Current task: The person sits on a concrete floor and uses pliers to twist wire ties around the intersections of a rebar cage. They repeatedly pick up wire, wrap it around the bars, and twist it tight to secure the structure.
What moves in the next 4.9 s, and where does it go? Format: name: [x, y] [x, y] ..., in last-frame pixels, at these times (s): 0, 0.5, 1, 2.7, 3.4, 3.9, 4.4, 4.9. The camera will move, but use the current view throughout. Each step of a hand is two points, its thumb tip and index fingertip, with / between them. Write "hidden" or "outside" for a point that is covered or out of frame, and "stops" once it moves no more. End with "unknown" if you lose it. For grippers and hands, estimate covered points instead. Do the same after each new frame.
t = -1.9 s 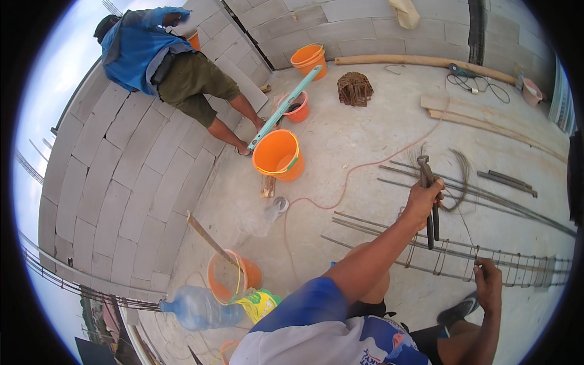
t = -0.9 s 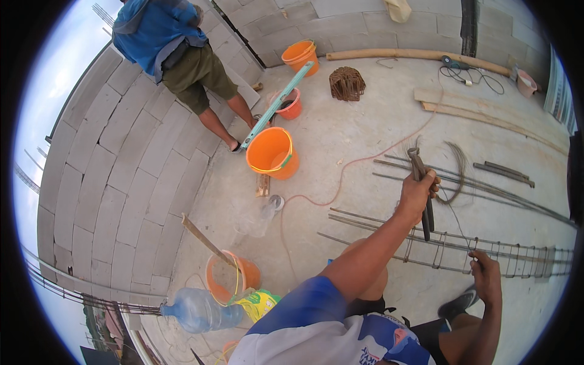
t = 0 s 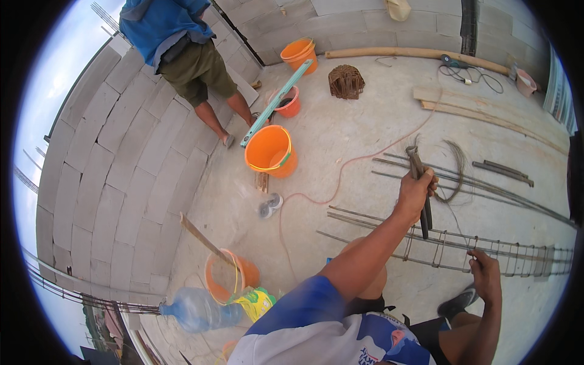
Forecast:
steel tie-wire pliers: [420, 183] [422, 181] [415, 178] [442, 205] [450, 259] [473, 265] [478, 243] [437, 225]
thin tie wire strand: [455, 218] [463, 214] [462, 212] [460, 234] [450, 276] [474, 288] [477, 254] [440, 235]
left hand: [431, 170]/[432, 172] [433, 169]/[434, 169] [425, 165]/[425, 164] [450, 195]/[445, 195] [457, 261]/[452, 265] [477, 266]/[472, 268] [479, 249]/[475, 248] [434, 232]/[430, 232]
right hand: [474, 264]/[472, 255] [479, 261]/[477, 252] [482, 255]/[481, 245] [469, 262]/[465, 258] [449, 291]/[446, 286] [472, 301]/[465, 296] [386, 359]/outside [357, 342]/[354, 351]

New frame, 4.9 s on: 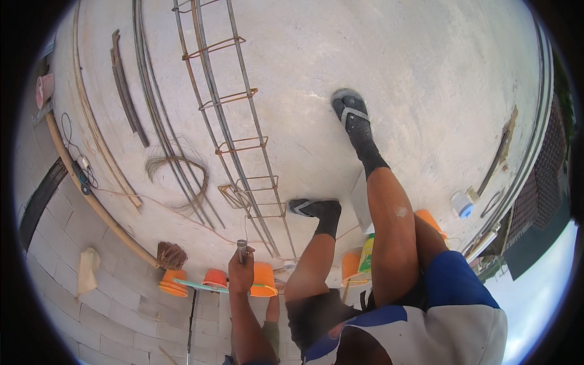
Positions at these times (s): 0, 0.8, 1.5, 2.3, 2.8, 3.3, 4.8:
steel tie-wire pliers: [243, 253] hidden hidden outside outside hidden hidden
light grey concrete block: [362, 201] [496, 224] [554, 112] hidden hidden hidden hidden
left hand: [250, 256]/[252, 254] [234, 312]/[240, 316] unknown
right hand: [382, 211]/[396, 189] [498, 250]/[513, 211] unknown

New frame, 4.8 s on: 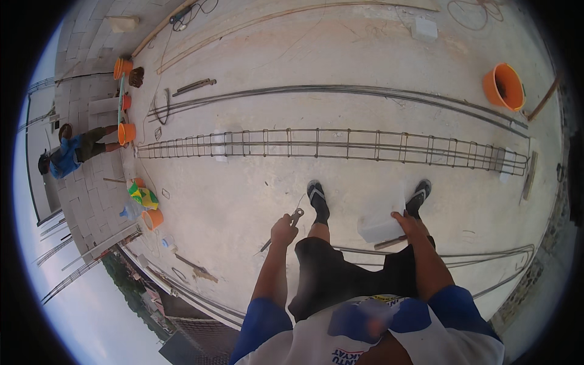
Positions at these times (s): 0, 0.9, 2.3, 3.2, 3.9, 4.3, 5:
steel tie-wire pliers: [288, 225] [307, 181] [294, 160] stops
long rebar cage: [318, 143] [318, 143] [347, 142] [315, 135] [316, 133] [349, 132] [359, 132]
light grey concrete block: [381, 222] [373, 198] [362, 184] stops
thin tie wire strand: [300, 200] [328, 171] stops
left hand: [292, 225]/[289, 220] [307, 186]/[304, 174] [287, 154]/[284, 155] [291, 148]/[288, 150] [291, 148]/[289, 150] [286, 150]/[284, 151] [288, 145]/[284, 147]
right hand: [394, 214]/[404, 211] [390, 202]/[391, 210] [417, 163]/[423, 168] [430, 158]/[431, 160] [429, 148]/[432, 151] [429, 145]/[433, 148] [440, 144]/[443, 146]

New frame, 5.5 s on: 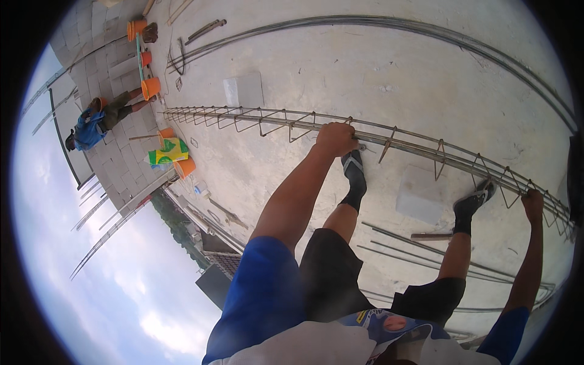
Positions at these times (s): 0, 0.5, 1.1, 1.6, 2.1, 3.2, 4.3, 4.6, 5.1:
steel tie-wire pliers: [349, 144] [349, 144] [349, 144] [349, 144] [349, 144] [344, 145] [351, 151] [352, 167] [368, 287]
long rebar cage: [389, 141] [390, 124] [474, 143] [438, 128] [397, 118] stops
thin tie wire strand: [371, 152] [371, 152] [371, 152] [371, 152] [371, 152] [374, 151] [345, 143] [335, 141] [323, 199]
left hand: [354, 142]/[349, 139] [357, 107]/[353, 102] [352, 88]/[347, 85] [355, 90]/[357, 78] [336, 166]/[335, 165] [365, 145]/[366, 147] [373, 152]/[373, 154] [364, 180]/[364, 182] [347, 296]/[348, 291]
right hand: [525, 196]/[528, 197] [532, 156]/[538, 164] [525, 149]/[529, 148] [531, 157]/[537, 138] [446, 212]/[452, 218] [443, 209]/[437, 212] [442, 206]/[436, 209] [435, 219]/[451, 214] [384, 321]/[390, 306]

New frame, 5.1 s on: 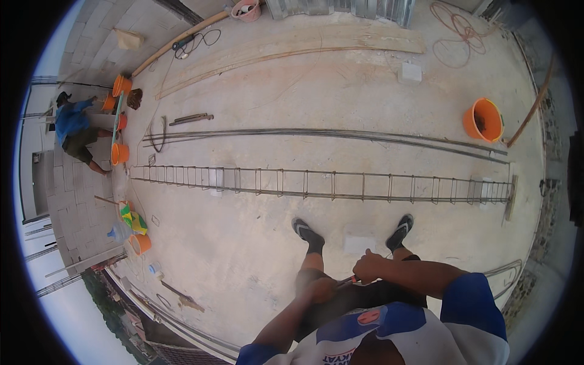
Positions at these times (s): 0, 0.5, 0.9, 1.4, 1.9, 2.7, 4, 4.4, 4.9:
steel tie-wire pliers: [343, 283] [317, 272] [294, 262] [263, 246] hidden hidden [316, 274] [394, 289] [286, 229]
thin tie wire strand: [305, 223] [324, 254] [260, 228] hidden hidden hidden [397, 263] [362, 234] [332, 210]
thin tie wire strand: hidden hidden hidden hidden [285, 88] [240, 91] [371, 316] [468, 279] hidden
left hand: [332, 292]/[331, 291] [291, 290]/[293, 280] [265, 286]/[268, 274] [267, 265]/[266, 260] [340, 287]/[338, 292] [299, 259]/[301, 259] [328, 291]/[330, 282] [396, 305]/[391, 300] [289, 240]/[285, 244]
right hand: [365, 282]/[363, 275] [290, 295]/[297, 289] [253, 284]/[259, 276] [257, 169]/[263, 160] [276, 102]/[275, 98] [243, 96]/[246, 97] [418, 270]/[391, 266] [444, 258]/[423, 257] [379, 276]/[392, 270]

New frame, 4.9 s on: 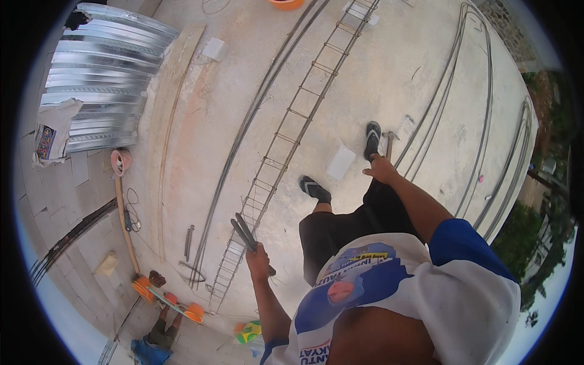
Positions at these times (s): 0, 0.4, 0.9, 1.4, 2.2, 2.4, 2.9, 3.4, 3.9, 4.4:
steel tie-wire pliers: [251, 242] [297, 282] [304, 280] [317, 233] [359, 108] [380, 89] [407, 64] [409, 69] [406, 65] [384, 30]
light grey concrete block: [340, 161] [340, 161] [338, 155] [405, 95] [419, 26] [411, 23] [410, 47] [411, 58] [410, 55] [402, 11]
thin tie wire strand: [243, 208] [295, 260] [309, 250] [323, 204] [350, 100] [357, 67] [387, 60] [387, 68] [386, 64] [362, 22]
left hand: [261, 244]/[263, 248] [304, 288]/[304, 289] [314, 286]/[314, 289] [328, 238]/[331, 243] [369, 110]/[368, 119] [393, 89]/[393, 97] [415, 62]/[417, 68] [413, 66]/[414, 72] [412, 63]/[413, 67] [393, 30]/[391, 32]
right hand: [364, 173]/[370, 155] [344, 174]/[333, 170] [339, 156]/[329, 151] [408, 97]/[397, 81] [426, 27]/[411, 15] [415, 25]/[402, 18] [414, 51]/[405, 50] [420, 66]/[410, 63] [420, 60]/[412, 59] [399, 12]/[391, 15]

